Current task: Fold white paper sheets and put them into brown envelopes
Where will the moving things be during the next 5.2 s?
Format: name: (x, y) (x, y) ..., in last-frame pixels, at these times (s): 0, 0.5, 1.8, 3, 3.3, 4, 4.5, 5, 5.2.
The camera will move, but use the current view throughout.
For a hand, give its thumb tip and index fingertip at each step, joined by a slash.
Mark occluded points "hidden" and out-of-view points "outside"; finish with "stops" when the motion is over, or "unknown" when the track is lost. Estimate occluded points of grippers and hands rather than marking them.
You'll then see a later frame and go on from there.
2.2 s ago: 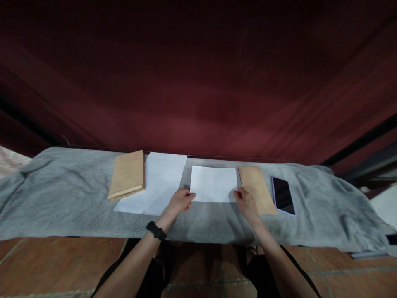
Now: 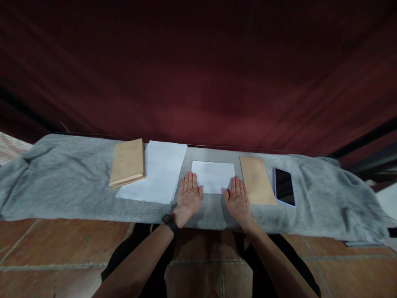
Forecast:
left hand: (200, 187)/(193, 175) (215, 186)/(216, 174) (209, 183)/(203, 169) (206, 175)/(202, 164) (202, 174)/(197, 164) (209, 183)/(210, 171) (200, 180)/(196, 168) (202, 182)/(200, 169) (210, 190)/(213, 177)
right hand: (225, 190)/(233, 179) (219, 182)/(219, 173) (221, 178)/(231, 168) (219, 175)/(224, 165) (223, 177)/(229, 167) (215, 185)/(217, 173) (221, 184)/(226, 172) (221, 185)/(225, 172) (214, 190)/(214, 176)

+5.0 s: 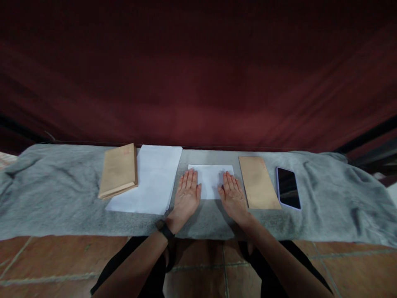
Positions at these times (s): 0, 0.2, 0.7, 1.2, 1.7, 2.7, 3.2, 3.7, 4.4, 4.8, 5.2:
folded white paper sheet: (211, 182) (211, 182) (211, 182) (211, 182) (211, 182) (210, 178) (217, 170) (210, 182) stops
left hand: (199, 188)/(197, 174) (208, 196)/(211, 182) (200, 191)/(196, 177) (203, 184)/(202, 171) (197, 178)/(193, 167) (192, 173)/(190, 167) (208, 183)/(207, 174) (192, 184)/(186, 164) (211, 194)/(213, 180) (204, 191)/(202, 176) (197, 188)/(190, 175)
right hand: (220, 190)/(223, 175) (212, 196)/(212, 181) (217, 191)/(221, 177) (214, 183)/(214, 172) (213, 178)/(217, 167) (205, 194)/(202, 176) (230, 169)/(226, 165) (233, 183)/(234, 172) (211, 189)/(210, 177) (212, 191)/(215, 177) (219, 188)/(226, 175)

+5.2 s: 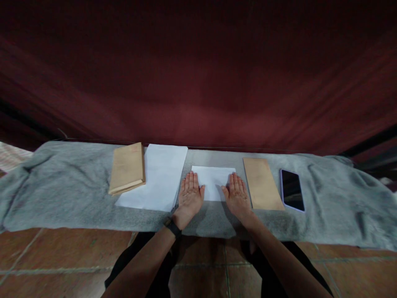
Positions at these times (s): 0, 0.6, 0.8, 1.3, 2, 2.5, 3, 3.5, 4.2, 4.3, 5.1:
left hand: (202, 187)/(195, 174) (214, 183)/(217, 170) (213, 182)/(215, 170) (209, 180)/(206, 168) (201, 183)/(194, 172) (212, 202)/(215, 186) (208, 200)/(202, 184) (207, 194)/(204, 179) (212, 181)/(213, 170) (211, 181)/(212, 170) (213, 188)/(214, 175)
right hand: (224, 188)/(230, 175) (213, 179)/(214, 170) (214, 179)/(214, 170) (217, 179)/(219, 169) (226, 182)/(233, 171) (213, 201)/(214, 184) (222, 200)/(228, 184) (225, 195)/(229, 181) (214, 179)/(214, 170) (214, 178)/(214, 169) (218, 187)/(218, 175)

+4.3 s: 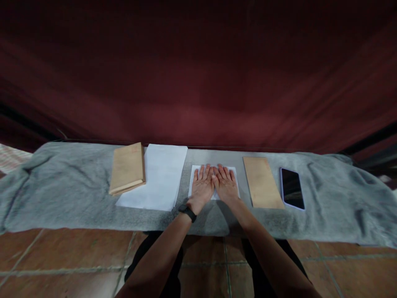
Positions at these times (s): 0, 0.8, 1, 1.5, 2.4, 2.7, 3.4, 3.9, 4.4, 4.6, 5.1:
folded white paper sheet: (214, 182) (214, 182) (214, 182) (214, 182) (214, 182) (214, 182) (214, 182) (215, 183) (233, 158) (221, 167) (212, 191)
left hand: (211, 180)/(212, 169) (214, 187)/(214, 175) (215, 194)/(212, 178) (209, 197)/(204, 179) (214, 184)/(216, 173) (214, 181)/(211, 169) (211, 187)/(204, 174) (212, 190)/(212, 179) (212, 185)/(210, 170) (194, 171)/(193, 160) (220, 199)/(225, 191)
right hand: (214, 178)/(214, 169) (219, 186)/(218, 175) (219, 190)/(223, 175) (225, 191)/(233, 176) (216, 182)/(216, 172) (218, 180)/(220, 169) (228, 188)/(234, 177) (235, 183)/(237, 182) (252, 170)/(252, 168) (237, 188)/(230, 186) (216, 218)/(209, 216)

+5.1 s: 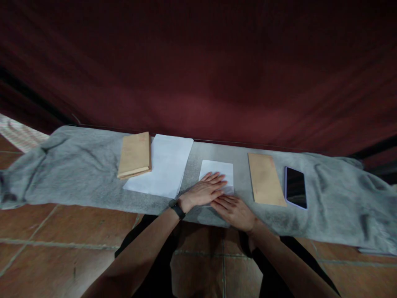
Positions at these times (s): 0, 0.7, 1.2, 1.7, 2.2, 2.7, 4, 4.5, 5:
folded white paper sheet: (215, 183) (215, 185) (215, 179) (218, 176) (227, 172) (219, 180) stops
left hand: (222, 191)/(228, 184) (206, 178)/(211, 169) (194, 190)/(206, 185) (205, 184)/(208, 183) (214, 173)/(213, 173) (206, 179)/(204, 167) (230, 204)/(231, 188) (238, 220)/(239, 200) (231, 240)/(242, 214)
right hand: (217, 208)/(210, 206) (226, 211)/(217, 198) (235, 195)/(224, 188) (231, 188)/(226, 187) (246, 166)/(241, 164) (231, 176)/(232, 163) (230, 174)/(231, 165) (217, 174)/(216, 164) (221, 171)/(228, 161)

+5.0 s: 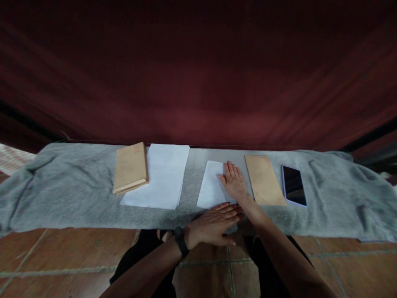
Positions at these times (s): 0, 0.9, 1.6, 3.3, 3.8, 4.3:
left hand: (237, 247)/(245, 218) (222, 196)/(220, 182) (223, 214)/(225, 198) unknown
right hand: (220, 176)/(226, 165) (224, 194)/(222, 181) (229, 213)/(225, 198) (233, 183)/(231, 183) (236, 184)/(232, 181) (223, 189)/(223, 178)

